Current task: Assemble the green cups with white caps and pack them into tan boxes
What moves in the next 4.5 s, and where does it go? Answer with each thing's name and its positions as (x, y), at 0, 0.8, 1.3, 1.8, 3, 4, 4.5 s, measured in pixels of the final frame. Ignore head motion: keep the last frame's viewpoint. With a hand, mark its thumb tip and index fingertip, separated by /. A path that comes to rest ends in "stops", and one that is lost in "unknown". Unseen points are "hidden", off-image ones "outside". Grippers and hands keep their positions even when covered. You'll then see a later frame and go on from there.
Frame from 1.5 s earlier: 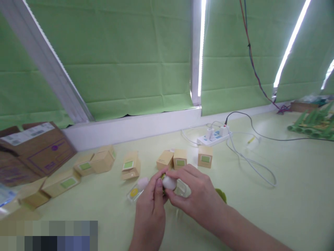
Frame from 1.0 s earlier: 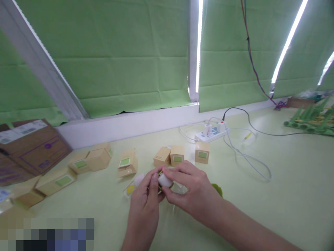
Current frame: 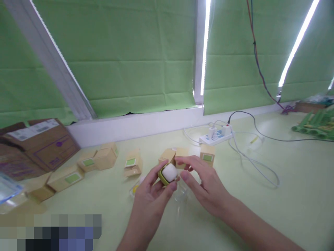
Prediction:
green cup with yellow loop: (165, 176) (160, 173) (166, 172) (170, 175) (171, 178) (181, 178) (188, 176)
white cap: (170, 172) (168, 171) (174, 171) (179, 174) (180, 177) hidden hidden
clear plastic cover: (181, 192) (183, 176) (181, 172) (184, 171) (181, 177) (177, 188) hidden
left hand: (178, 181)/(168, 162) (169, 177)/(161, 162) (169, 177)/(163, 162) (172, 181)/(166, 165) (169, 180)/(169, 170) (178, 191)/(177, 171) (169, 159)/(165, 146)
right hand: (181, 173)/(175, 162) (177, 189)/(177, 166) (173, 186)/(176, 163) (174, 187)/(177, 164) (173, 196)/(173, 162) (177, 185)/(172, 168) (179, 176)/(182, 180)

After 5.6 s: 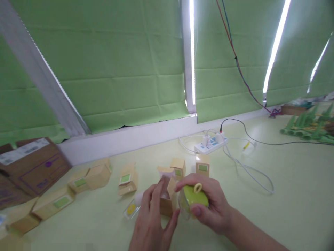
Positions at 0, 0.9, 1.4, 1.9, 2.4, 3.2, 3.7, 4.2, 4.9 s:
green cup with yellow loop: (196, 197) (187, 201) (181, 211) (182, 194) (179, 194) hidden hidden hidden hidden
clear plastic cover: (185, 203) (183, 214) (169, 219) (170, 194) hidden hidden hidden hidden hidden
small tan box: (167, 195) (164, 198) (165, 207) (170, 215) (178, 213) (182, 202) (176, 207) (176, 212) (175, 213)
left hand: (172, 207)/(166, 180) (170, 204)/(162, 184) (167, 210)/(164, 188) (173, 210)/(168, 188) (181, 213)/(174, 188) (175, 208)/(176, 197) (168, 203)/(163, 193) (167, 203)/(175, 198) (167, 204)/(175, 199)
right hand: (187, 210)/(177, 190) (178, 200)/(173, 199) (172, 240)/(163, 202) (168, 206)/(172, 184) (166, 205)/(178, 194) (181, 182)/(172, 180) (175, 200)/(172, 185) (172, 209)/(170, 195) (174, 195)/(168, 197)

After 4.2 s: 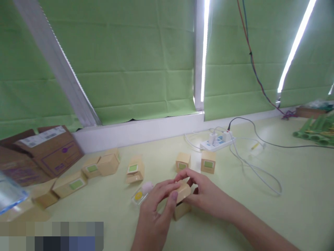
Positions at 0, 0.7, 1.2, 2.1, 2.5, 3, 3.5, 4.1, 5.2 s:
small tan box: (182, 201) (180, 202) (178, 194) (183, 178) (187, 175) (192, 174) (191, 173) (189, 170) (189, 170)
small tan box with open flap: (135, 170) (135, 170) (135, 170) (135, 170) (135, 169) (137, 168) (145, 169) (142, 171) (142, 171)
green cup: (226, 200) (226, 200) (226, 200) hidden hidden hidden hidden (224, 202) (174, 220)
small yellow loop: (160, 194) (160, 194) (160, 194) (160, 194) (160, 194) (160, 194) (160, 194) (160, 194) (178, 196)
left hand: (174, 191)/(181, 188) (173, 192)/(181, 188) (175, 196)/(181, 200) (145, 184)/(149, 180) (133, 179)/(130, 169) (136, 182)/(137, 185) (143, 183)/(143, 185) (155, 189)/(159, 181) (174, 193)/(175, 197)
right hand: (178, 197)/(176, 185) (181, 184)/(174, 186) (181, 190)/(172, 184) (195, 176)/(183, 174) (194, 179)/(185, 174) (192, 178)/(183, 175) (191, 178)/(184, 178) (218, 207)/(210, 192) (174, 200)/(174, 195)

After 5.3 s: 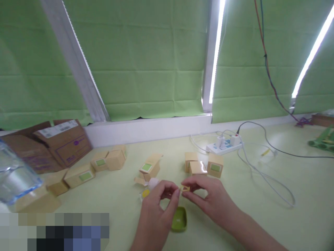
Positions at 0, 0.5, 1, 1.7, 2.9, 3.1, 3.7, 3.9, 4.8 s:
green cup: (179, 219) (179, 216) (175, 199) (181, 200) (178, 193) (182, 196) (188, 191) (188, 193) (187, 186)
small yellow loop: (185, 188) (187, 183) (178, 197) hidden hidden hidden (180, 192) (179, 194) hidden
left hand: (178, 191)/(179, 194) (185, 230)/(186, 195) (184, 206)/(181, 192) (183, 213)/(184, 188) (185, 200)/(176, 182) (187, 203)/(179, 183) (178, 191)/(178, 201) (175, 191)/(175, 201) (156, 187)/(156, 187)
right hand: (183, 193)/(182, 189) (190, 183)/(186, 186) (185, 199)/(178, 197) (184, 200)/(186, 204) (188, 198)/(182, 181) (182, 216)/(176, 184) (183, 209)/(184, 182) (183, 207)/(185, 181) (186, 199)/(180, 174)

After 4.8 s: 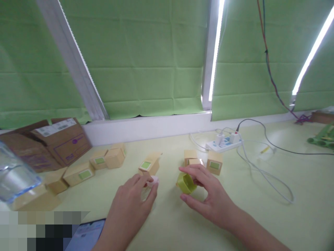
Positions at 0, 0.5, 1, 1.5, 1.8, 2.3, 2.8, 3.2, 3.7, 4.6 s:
green cup: (186, 183) (186, 183) (186, 183) (187, 184) (184, 187) (173, 203) (174, 216) (170, 211) (168, 204) (165, 200)
pinkish white cap: (154, 181) (154, 181) (155, 183) (153, 183) (162, 175) (169, 177) (179, 187) (189, 174) (197, 202) (200, 184)
clear plastic cover with yellow sticker: (146, 195) (159, 195) (170, 203) stops
left hand: (155, 184)/(155, 184) (171, 196)/(167, 188) (152, 185)/(161, 177) (151, 185)/(155, 177) (162, 177)/(158, 169) (167, 174)/(169, 172) (174, 181)/(183, 197) (173, 181)/(178, 181) (168, 177)/(169, 189) (169, 182)/(170, 182)
right hand: (185, 196)/(179, 171) (185, 195)/(179, 172) (185, 197)/(179, 173) (184, 196)/(179, 173) (180, 206)/(180, 176) (175, 218)/(172, 198) (181, 199)/(177, 181) (191, 183)/(189, 164) (196, 194)/(178, 203) (194, 170)/(195, 184)

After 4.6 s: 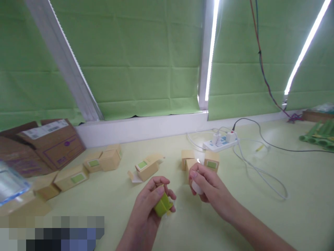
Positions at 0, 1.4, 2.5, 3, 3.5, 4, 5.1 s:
green cup: (162, 204) (172, 189) (173, 191) (171, 189) (170, 186) (170, 190) (174, 197)
small yellow loop: hidden (165, 196) (164, 191) (163, 192) (163, 189) hidden hidden
pinkish white cap: (198, 185) (182, 184) (181, 189) (179, 190) (179, 185) (180, 189) (181, 195)
left hand: (166, 185)/(168, 185) (183, 197)/(176, 178) (182, 199)/(176, 178) (178, 191)/(175, 179) (176, 190)/(173, 177) (179, 194)/(178, 177) (175, 187)/(176, 189)
right hand: (191, 172)/(192, 185) (178, 192)/(178, 178) (179, 192)/(178, 185) (177, 199)/(176, 190) (178, 194)/(182, 181) (180, 199)/(176, 184) (182, 202)/(172, 189)

